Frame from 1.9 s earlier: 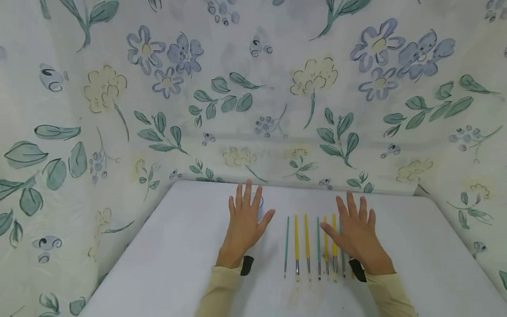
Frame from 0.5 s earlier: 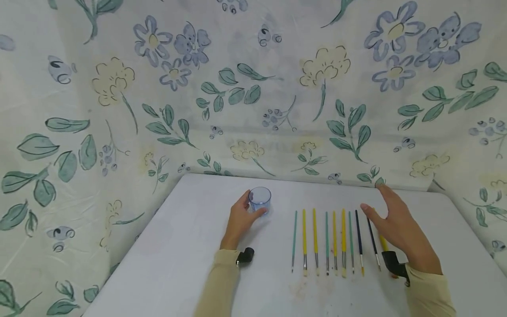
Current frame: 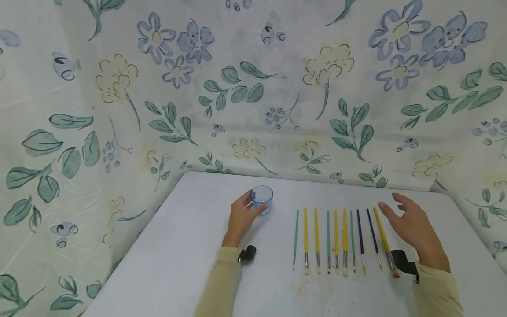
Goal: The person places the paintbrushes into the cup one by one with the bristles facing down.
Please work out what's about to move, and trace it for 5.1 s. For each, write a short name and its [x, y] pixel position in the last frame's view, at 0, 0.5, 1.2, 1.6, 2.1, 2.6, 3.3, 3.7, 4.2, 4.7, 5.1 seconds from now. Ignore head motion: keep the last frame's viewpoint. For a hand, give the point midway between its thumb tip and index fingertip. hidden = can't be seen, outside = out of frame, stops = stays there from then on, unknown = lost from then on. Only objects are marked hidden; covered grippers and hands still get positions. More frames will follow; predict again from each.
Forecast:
thick yellow paintbrush: [386, 242] [386, 242] [386, 242] [386, 242] [386, 243] [388, 241] [383, 229] [376, 223] [362, 210] [338, 191] [324, 181]
right hand: [372, 198] [373, 207] [372, 220] [368, 226] [370, 233] [372, 227] [372, 218] [365, 212] [351, 200] [328, 184] [316, 174]

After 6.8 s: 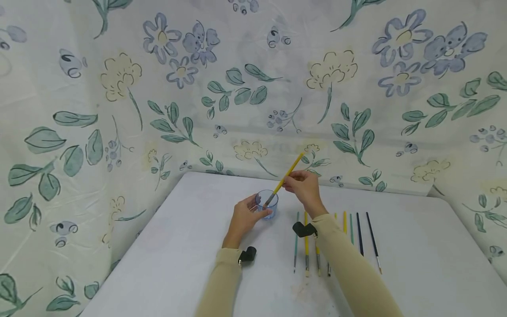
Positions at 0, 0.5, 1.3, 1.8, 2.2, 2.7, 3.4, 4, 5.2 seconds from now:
thin dark paintbrush: [374, 242] [374, 242] [374, 242] [374, 242] [374, 242] [374, 242] [374, 242] [369, 239] [359, 221]
right hand: [273, 176] [270, 179] [277, 179] [308, 180] [347, 192] [358, 214] [358, 228] [357, 234] [350, 212]

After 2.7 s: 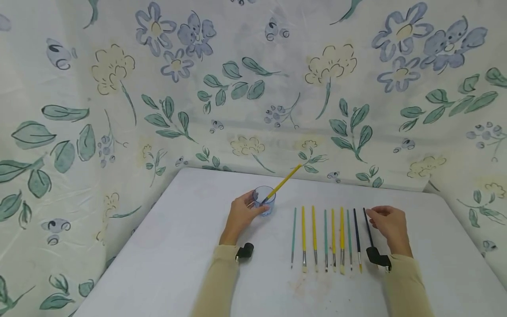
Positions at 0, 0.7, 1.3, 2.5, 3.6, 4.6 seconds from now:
thin dark paintbrush: [371, 238] [371, 238] [370, 238] [358, 219] [324, 196] [296, 178]
right hand: [355, 210] [355, 224] [354, 230] [347, 208] [316, 188] [287, 174]

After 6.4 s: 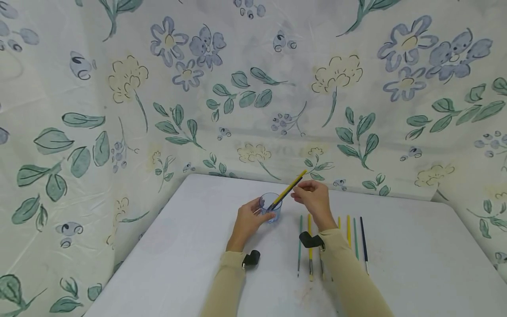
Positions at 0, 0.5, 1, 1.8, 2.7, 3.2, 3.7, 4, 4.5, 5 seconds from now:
navy paintbrush with yellow bristles: [364, 247] [364, 247] [364, 247] [364, 247] [364, 247] [371, 243] [378, 243] [373, 243] [365, 235] [357, 224]
right hand: [282, 186] [306, 186] [336, 198] [354, 217] [353, 228] [352, 233] [351, 236] [352, 233] [351, 224] [345, 216]

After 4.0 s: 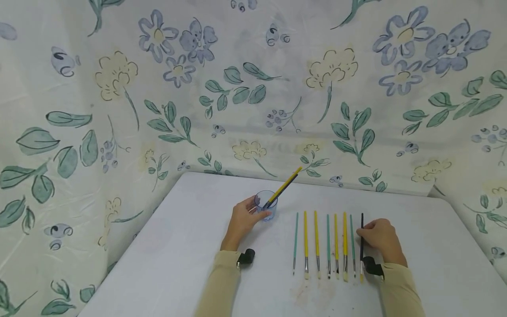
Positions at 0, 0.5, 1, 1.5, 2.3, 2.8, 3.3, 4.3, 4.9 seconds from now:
navy paintbrush with yellow bristles: [362, 247] [356, 238] [348, 228] [339, 209] [321, 189] [313, 184] [300, 181] [288, 185] [283, 192]
right hand: [348, 231] [347, 221] [341, 214] [332, 197] [316, 179] [307, 175] [295, 172] [282, 176] [280, 180]

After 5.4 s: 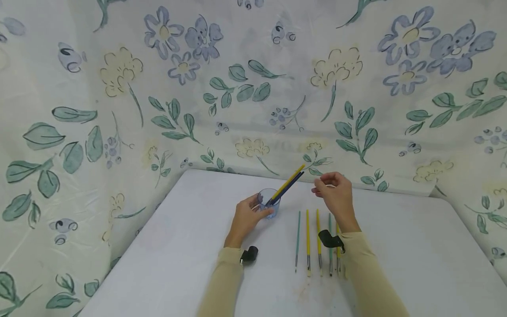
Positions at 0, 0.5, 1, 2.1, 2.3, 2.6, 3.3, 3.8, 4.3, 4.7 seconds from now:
thin green paintbrush: [355, 238] [355, 238] [355, 238] [355, 238] [355, 238] [357, 243] [361, 244] [361, 239] [348, 228] [334, 217]
right hand: [304, 180] [326, 193] [340, 207] [341, 224] [341, 226] [341, 230] [341, 233] [346, 224] [336, 211] [323, 202]

